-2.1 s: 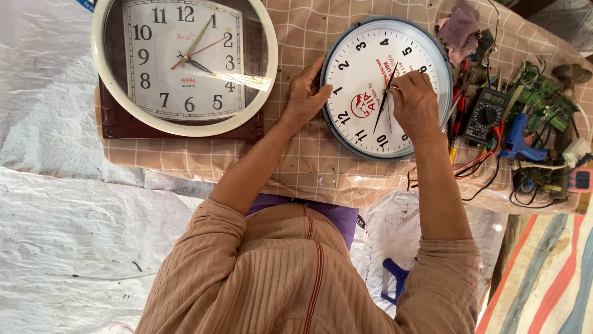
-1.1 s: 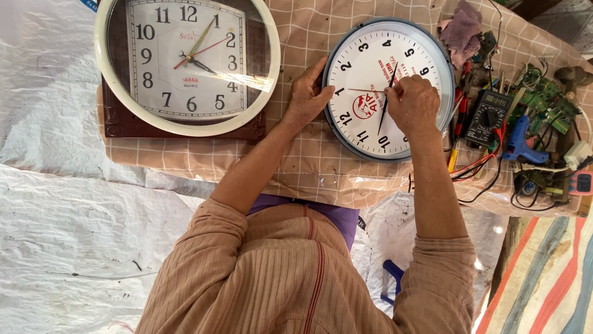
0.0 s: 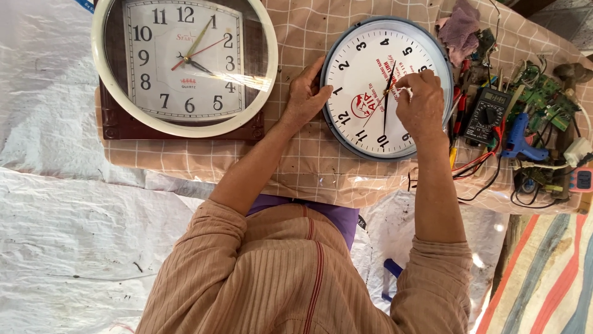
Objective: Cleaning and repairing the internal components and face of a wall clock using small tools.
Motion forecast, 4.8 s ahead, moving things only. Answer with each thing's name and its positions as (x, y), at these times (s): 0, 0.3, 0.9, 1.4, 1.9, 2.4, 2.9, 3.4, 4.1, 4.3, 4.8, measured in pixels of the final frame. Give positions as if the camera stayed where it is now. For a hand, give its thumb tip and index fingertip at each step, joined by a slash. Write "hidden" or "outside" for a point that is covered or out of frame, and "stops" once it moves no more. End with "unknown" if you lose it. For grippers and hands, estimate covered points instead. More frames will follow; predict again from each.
small metal tool: (395, 89) (390, 90) (389, 93) (390, 93) (392, 93) (389, 93) (393, 93) (388, 92) (391, 92) (395, 95) (458, 122)
right hand: (408, 94)/(400, 89) (387, 91)/(394, 94) (393, 93)/(388, 93) (393, 94)/(390, 90) (388, 90)/(396, 93) (391, 95)/(393, 95) (404, 92)/(400, 88) (394, 94)/(388, 95) (393, 95)/(391, 93) (394, 102)/(389, 93) (442, 126)/(448, 123)

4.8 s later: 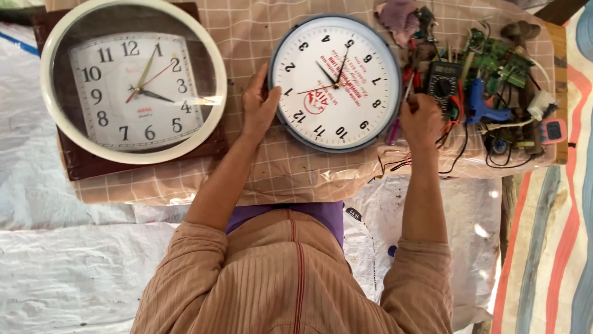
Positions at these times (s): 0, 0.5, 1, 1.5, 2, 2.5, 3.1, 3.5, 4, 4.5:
red and black pliers: (411, 79) (411, 79) (423, 79) (405, 76) (366, 63) (358, 73) (354, 74) (354, 73) (358, 71) (362, 69)
left hand: (278, 92)/(267, 64) (286, 92)/(268, 65) (295, 98)/(279, 71) (369, 81)/(403, 62) (360, 64)/(350, 67) (355, 70)/(355, 70) (353, 70)/(353, 70) (351, 65)/(355, 60) (347, 91)/(361, 40) (356, 94)/(365, 53)
right hand: (405, 104)/(410, 101) (400, 98)/(399, 98) (424, 90)/(419, 90) (414, 105)/(413, 100) (368, 116)/(370, 106) (382, 80)/(383, 83) (374, 83)/(377, 83) (373, 81)/(376, 82) (367, 81)/(373, 84) (367, 75)/(373, 81)

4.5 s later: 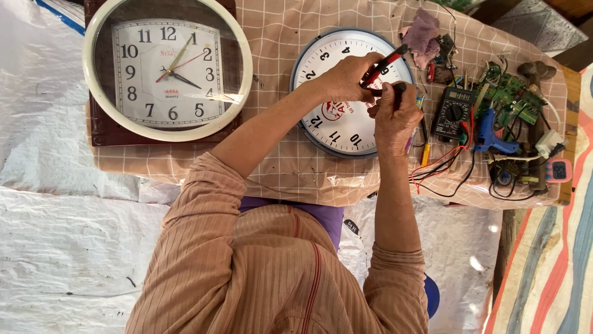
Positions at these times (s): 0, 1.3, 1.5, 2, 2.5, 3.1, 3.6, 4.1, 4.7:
red and black pliers: (379, 78) (379, 66) (381, 67) (377, 65) (378, 68) (385, 72) (387, 75) (378, 75) (380, 72)
left hand: (371, 104)/(384, 66) (377, 81)/(366, 62) (370, 75)/(365, 62) (365, 85)/(372, 59) (365, 89)/(374, 63) (382, 58)/(400, 55) (368, 92)/(390, 68) (375, 104)/(380, 69) (373, 88)/(369, 68)
right hand: (384, 85)/(388, 91) (367, 71)/(437, 45) (364, 64)/(437, 42) (373, 59)/(421, 34) (373, 59)/(423, 31) (373, 72)/(420, 33) (377, 71)/(422, 40) (373, 90)/(395, 34) (366, 71)/(409, 46)

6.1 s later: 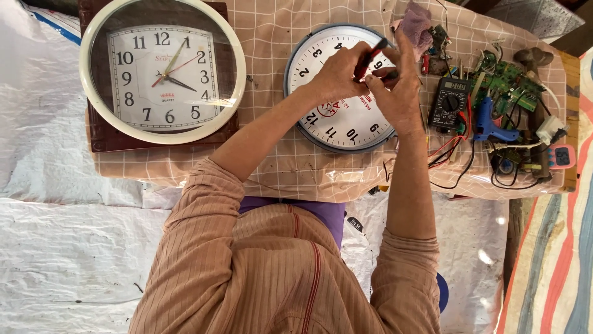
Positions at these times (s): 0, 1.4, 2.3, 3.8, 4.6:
left hand: (374, 88)/(372, 62) (368, 81)/(355, 73) (362, 94)/(364, 74) (361, 78)/(354, 67) (371, 85)/(352, 77)
right hand: (373, 79)/(401, 30) (360, 68)/(406, 36) (366, 86)/(401, 29) (354, 73)/(400, 29) (360, 66)/(392, 33)

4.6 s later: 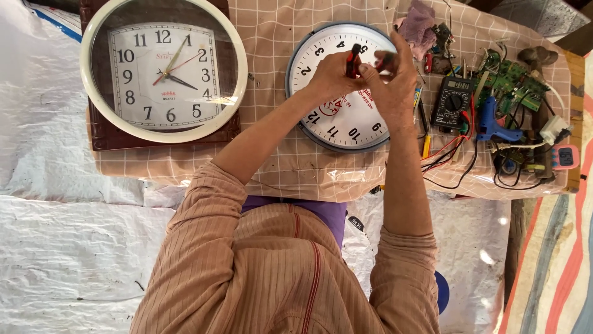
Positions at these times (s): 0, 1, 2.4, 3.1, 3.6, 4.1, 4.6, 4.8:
red and black pliers: (367, 65) (377, 70) (427, 135) (423, 122) (420, 122) stops
small metal tool: (417, 99) (417, 99) (417, 99) (405, 108) (397, 115) (352, 94) stops
left hand: (373, 85)/(353, 77) (366, 97)/(377, 77) (366, 124)/(385, 108) (304, 111)/(299, 81) stops
right hand: (362, 66)/(394, 33) (383, 75)/(411, 27) (428, 143)/(431, 138) (425, 136)/(433, 124) (392, 111)/(392, 109) (348, 94)/(350, 93) (351, 95)/(348, 95) (352, 94)/(354, 93)

